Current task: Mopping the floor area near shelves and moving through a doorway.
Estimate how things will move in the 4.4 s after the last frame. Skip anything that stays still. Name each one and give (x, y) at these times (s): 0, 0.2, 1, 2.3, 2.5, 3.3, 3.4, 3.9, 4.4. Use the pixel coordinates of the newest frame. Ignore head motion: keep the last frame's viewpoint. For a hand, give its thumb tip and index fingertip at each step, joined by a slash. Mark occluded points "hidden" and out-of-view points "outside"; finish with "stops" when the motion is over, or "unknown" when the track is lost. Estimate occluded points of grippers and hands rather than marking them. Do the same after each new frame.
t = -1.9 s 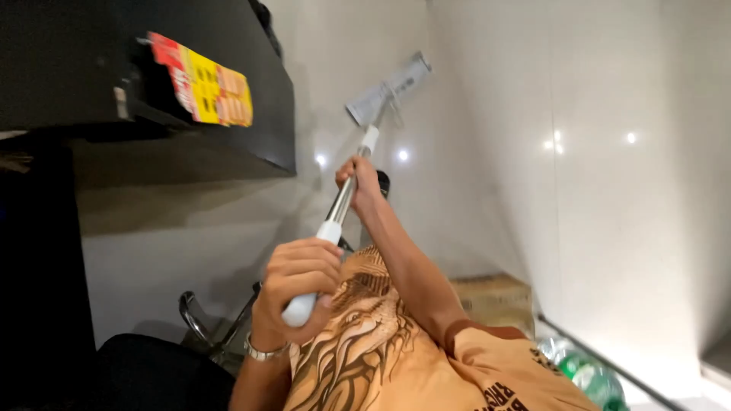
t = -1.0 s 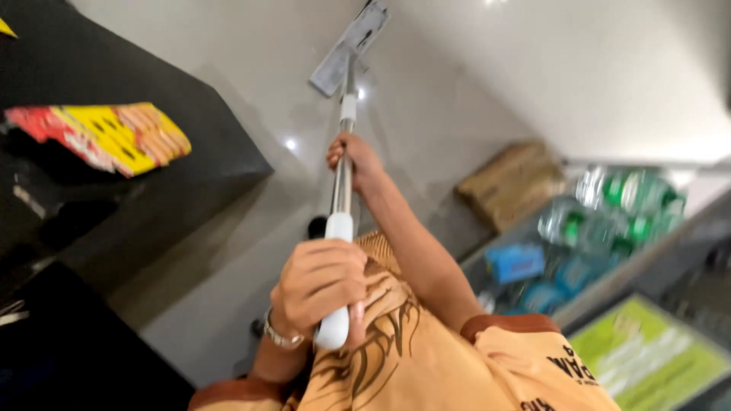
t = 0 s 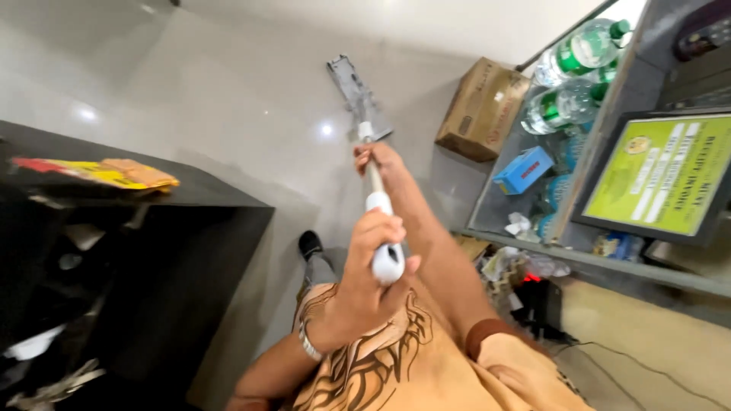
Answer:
flat mop with metal pole and white grip: (365, 132) (346, 117) (319, 20) outside outside outside outside outside outside
left hand: (416, 259)/(398, 237) (350, 258)/(348, 255) (249, 98)/(252, 101) outside outside outside outside outside outside
right hand: (360, 144)/(360, 145) (343, 148)/(346, 149) (317, 73)/(326, 69) outside outside outside outside outside outside

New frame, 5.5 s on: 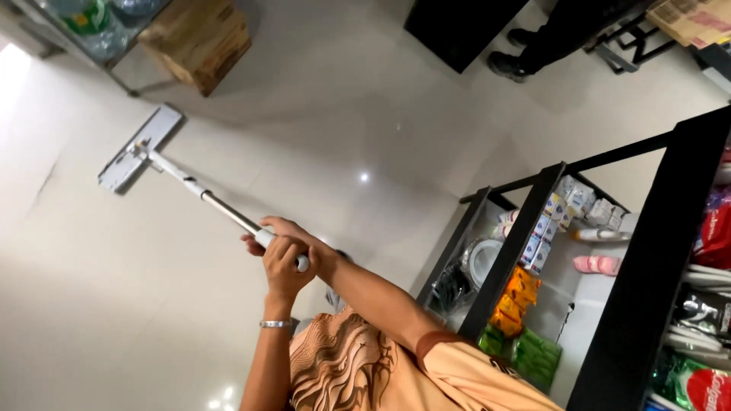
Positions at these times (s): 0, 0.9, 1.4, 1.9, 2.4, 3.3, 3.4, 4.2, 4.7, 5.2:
flat mop with metal pole and white grip: (196, 188) (226, 137) (136, 97) (173, 96) (154, 94) outside outside (171, 107) (168, 146) (37, 185)
left hand: (311, 244)/(303, 252) (396, 156)/(385, 163) (290, 142)/(297, 138) (326, 149)/(320, 136) (284, 126)/(277, 116) (58, 95)/(49, 104) (75, 105)/(100, 110) (249, 89)/(256, 91) (252, 115)/(258, 119) (153, 156)/(156, 161)
right hand: (261, 223)/(257, 240) (398, 150)/(363, 143) (278, 104)/(267, 96) (327, 148)/(305, 156) (276, 109)/(261, 123) (70, 63)/(73, 73) (90, 68)/(102, 82) (290, 70)/(300, 60) (292, 101)/(303, 96) (175, 154)/(183, 152)

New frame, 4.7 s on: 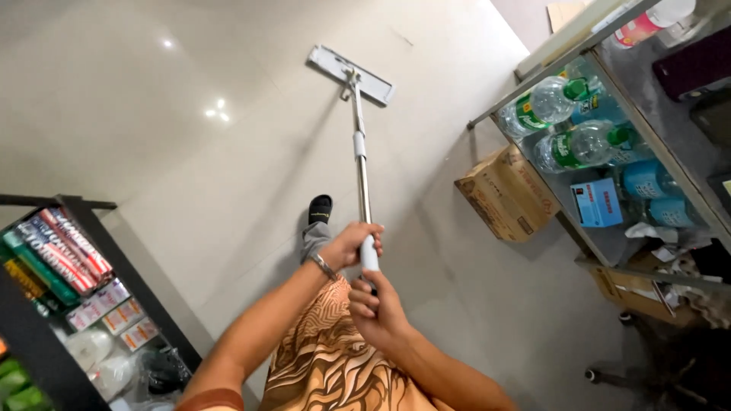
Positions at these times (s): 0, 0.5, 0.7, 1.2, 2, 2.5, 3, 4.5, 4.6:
flat mop with metal pole and white grip: (360, 145) (362, 39) (344, 40) (280, 76) outside outside outside outside outside
left hand: (383, 227)/(377, 231) (374, 129)/(369, 130) (352, 129)/(346, 133) (275, 166)/(267, 169) (277, 64)/(270, 64) (153, 59)/(144, 56) outside outside outside
right hand: (367, 274)/(369, 288) (354, 148)/(355, 156) (326, 154)/(327, 163) (214, 183)/(213, 195) (230, 53)/(224, 55) (56, 23)/(53, 32) outside outside outside

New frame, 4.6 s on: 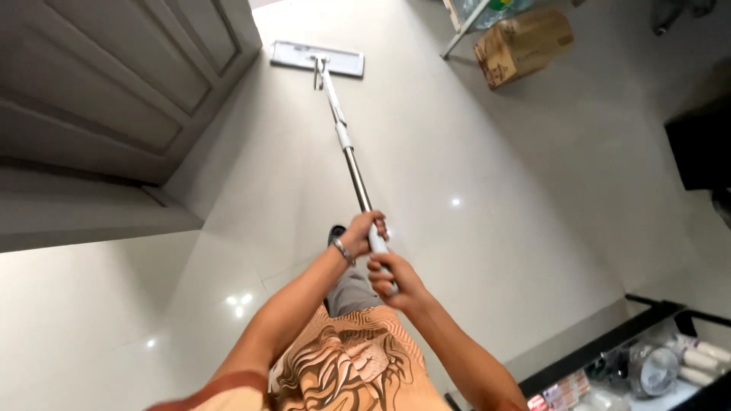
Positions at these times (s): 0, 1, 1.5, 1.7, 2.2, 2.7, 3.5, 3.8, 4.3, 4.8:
flat mop with metal pole and white grip: (344, 136) (362, 126) (382, 24) (396, 38) outside (410, 1) (535, 67) (491, 50) (500, 57) (591, 143)
left hand: (384, 217)/(378, 221) (400, 221)/(393, 218) (415, 109)/(413, 113) (439, 129)/(433, 131) (416, 81)/(414, 84) (458, 96)/(451, 98) (590, 145)/(575, 149) (530, 129)/(530, 134) (528, 131)/(526, 134) (641, 214)/(626, 215)
right hand: (376, 259)/(380, 258) (393, 261)/(389, 248) (419, 129)/(417, 125) (451, 147)/(444, 142) (423, 93)/(420, 91) (475, 104)/(462, 104) (662, 162)/(620, 149) (570, 146)/(553, 141) (567, 154)/(553, 150) (708, 252)/(666, 238)

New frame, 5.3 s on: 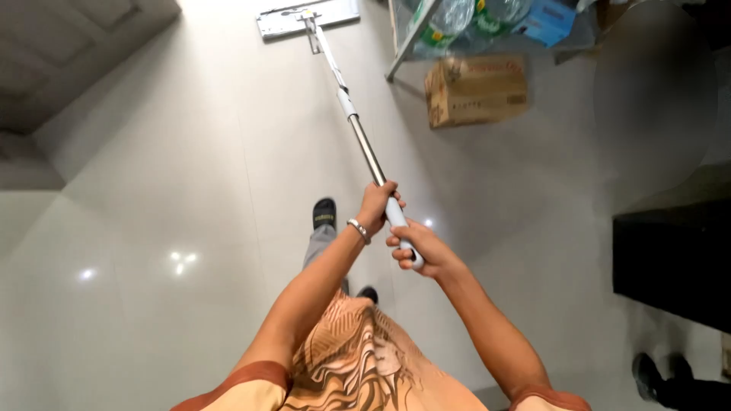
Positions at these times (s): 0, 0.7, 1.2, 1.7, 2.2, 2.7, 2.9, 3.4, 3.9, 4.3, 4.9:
flat mop with metal pole and white grip: (347, 103) (283, 156) (230, 111) (167, 11) outside outside outside outside outside outside outside
left hand: (395, 182)/(394, 185) (342, 250)/(339, 251) (289, 192)/(290, 198) (229, 109)/(231, 115) outside outside outside outside outside outside outside
right hand: (392, 230)/(392, 225) (322, 322)/(323, 291) (271, 244)/(276, 242) (190, 142)/(199, 148) outside outside outside outside outside outside outside

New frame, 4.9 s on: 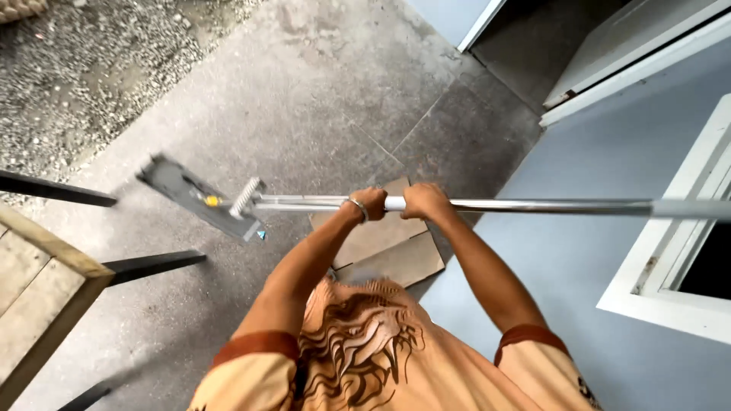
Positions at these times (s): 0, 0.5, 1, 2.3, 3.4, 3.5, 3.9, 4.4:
flat mop with metal pole and white grip: (395, 204) (390, 165) (400, 132) (395, 134) (410, 121) (409, 117) (437, 85) (426, 91)
left hand: (383, 208)/(381, 201) (362, 150)/(367, 121) (393, 17)/(385, 23) (480, 75)/(472, 70) (482, 81)/(477, 75) (474, 87)/(471, 82) (478, 80)/(477, 74) (473, 82)/(467, 81)
right hand: (405, 217)/(411, 201) (386, 172)/(397, 172) (390, 135)/(398, 145) (387, 143)/(385, 151) (391, 129)/(387, 134) (396, 117)/(391, 123) (451, 56)/(444, 61) (440, 65)/(439, 71)

